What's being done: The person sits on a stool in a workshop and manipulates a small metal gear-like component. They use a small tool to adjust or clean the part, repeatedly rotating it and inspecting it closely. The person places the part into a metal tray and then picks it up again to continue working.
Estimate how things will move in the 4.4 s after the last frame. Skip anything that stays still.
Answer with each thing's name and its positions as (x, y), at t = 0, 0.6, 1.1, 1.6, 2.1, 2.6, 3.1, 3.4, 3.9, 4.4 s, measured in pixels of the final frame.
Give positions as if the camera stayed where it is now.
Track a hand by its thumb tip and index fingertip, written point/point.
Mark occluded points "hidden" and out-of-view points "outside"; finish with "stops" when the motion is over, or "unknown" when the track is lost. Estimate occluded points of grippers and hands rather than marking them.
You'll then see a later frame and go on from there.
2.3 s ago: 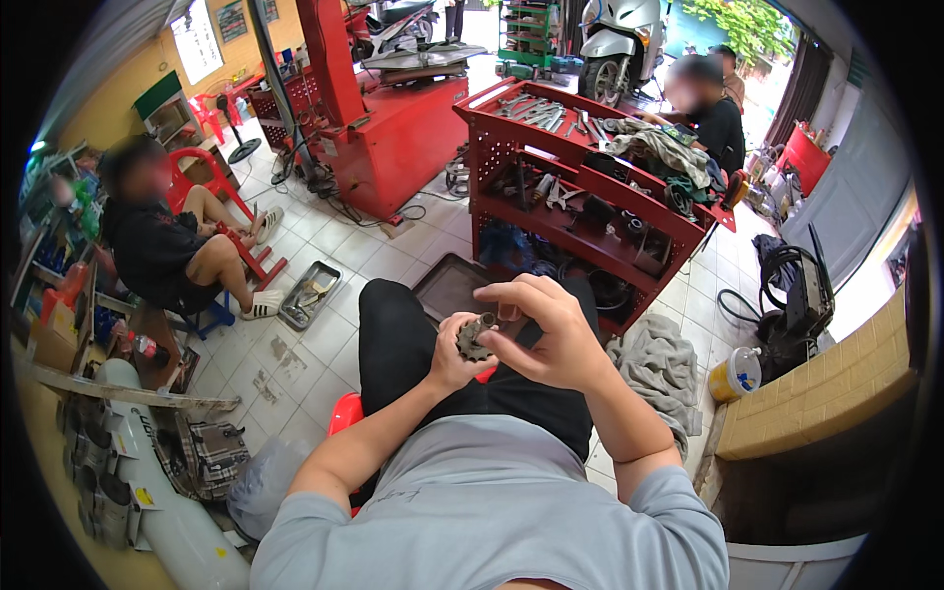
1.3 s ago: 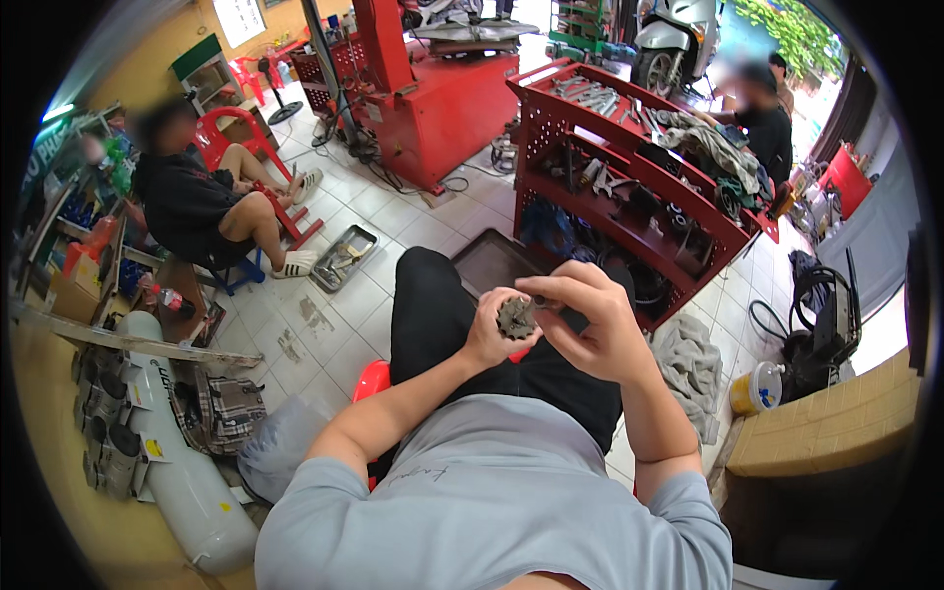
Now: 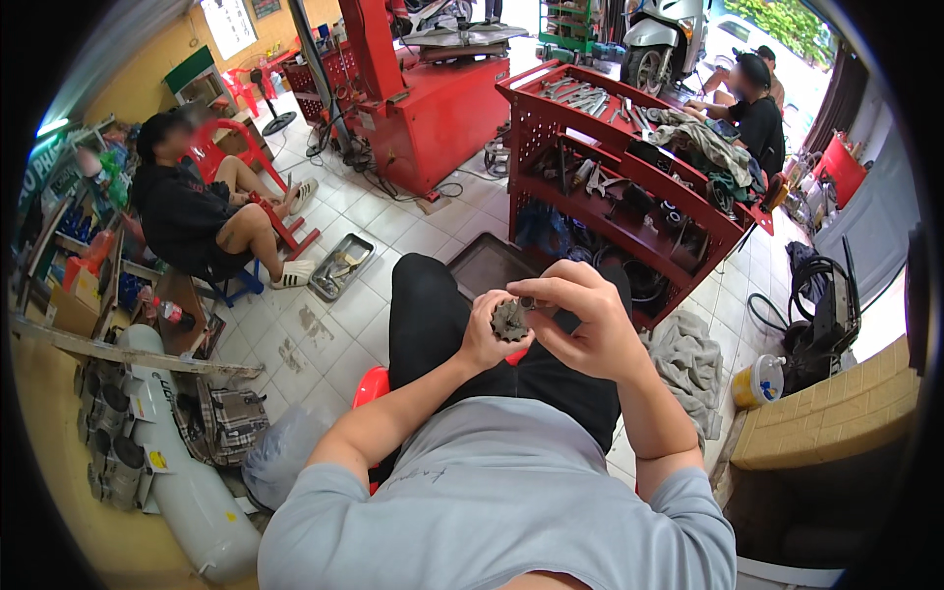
toothed metal gear component: (509, 322) (508, 320) (510, 319) (509, 321) (507, 321) (518, 314) (538, 299) (531, 300) stops
thin metal tool with socket end: (522, 310) (521, 311) (525, 308) (522, 309) (519, 310) (530, 300) (571, 295) (554, 299) stops
left hand: (530, 338)/(517, 302) (529, 338)/(515, 304) (531, 337)/(518, 302) (530, 338)/(517, 303) (530, 339)/(519, 307) (540, 331)/(525, 299) (560, 321)/(554, 287) (553, 319)/(544, 286) (548, 322)/(540, 285) (547, 326)/(543, 288)
right hand: (534, 316)/(519, 286) (528, 319)/(517, 291) (529, 317)/(522, 291) (529, 319)/(517, 290) (530, 315)/(520, 286) (539, 307)/(542, 282) (581, 305)/(584, 268) (578, 304)/(564, 267) (549, 320)/(547, 278) (551, 319)/(551, 278)

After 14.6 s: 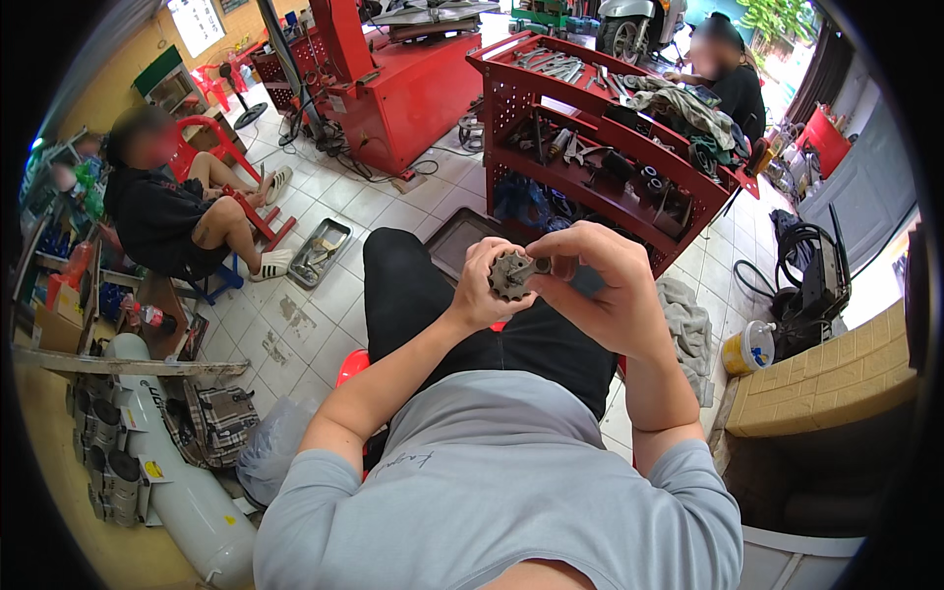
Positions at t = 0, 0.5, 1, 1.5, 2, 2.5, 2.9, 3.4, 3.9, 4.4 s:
right hand: (538, 281)/(533, 252) (531, 265)/(543, 240) (538, 256)/(532, 232) (542, 261)/(529, 236) (540, 255)/(543, 228) (551, 255)/(533, 234) (543, 259)/(539, 228) (541, 266)/(532, 242) (540, 270)/(534, 245) (538, 266)/(539, 245)

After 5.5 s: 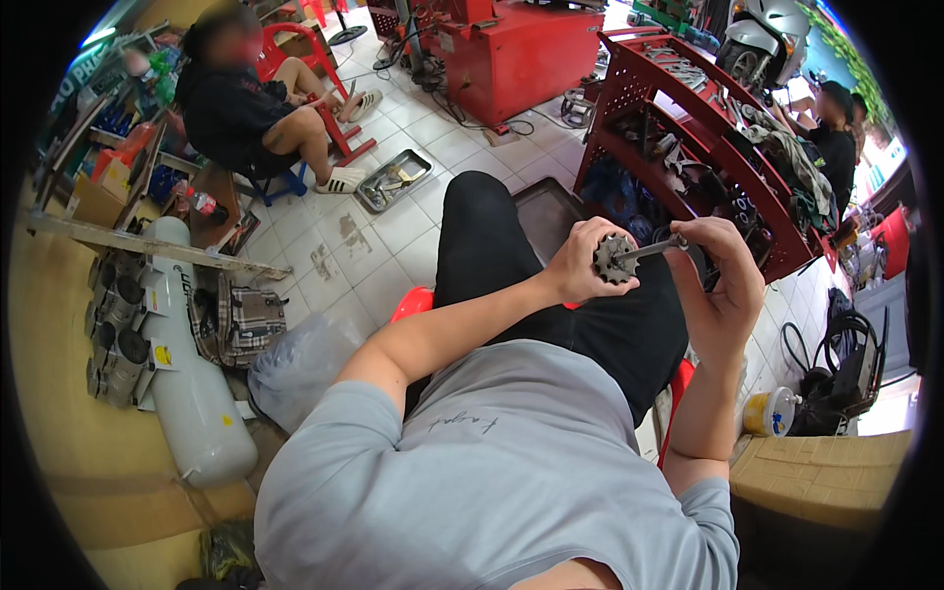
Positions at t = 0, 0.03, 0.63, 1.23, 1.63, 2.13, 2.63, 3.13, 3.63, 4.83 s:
toothed metal gear component: (615, 258) (615, 259) (604, 256) (599, 257) (597, 256) (595, 256) (597, 254) (597, 255) (595, 255) (611, 267)
thin metal tool with socket end: (651, 249) (651, 252) (640, 248) (651, 254) (649, 252) (646, 255) (652, 251) (653, 253) (647, 253) (667, 268)
left hand: (631, 289)/(627, 245) (631, 289)/(627, 245) (621, 286)/(617, 244) (615, 286)/(613, 244) (611, 287)/(611, 245) (608, 285)/(610, 243) (612, 284)/(610, 241) (610, 283)/(610, 242) (608, 284)/(607, 241) (622, 300)/(629, 258)
right hand: (677, 250)/(681, 224) (676, 251)/(683, 224) (658, 254)/(662, 228) (648, 266)/(662, 234) (649, 261)/(660, 226) (650, 270)/(654, 234) (655, 267)/(664, 227) (648, 272)/(656, 237) (651, 271)/(657, 233) (662, 276)/(669, 254)

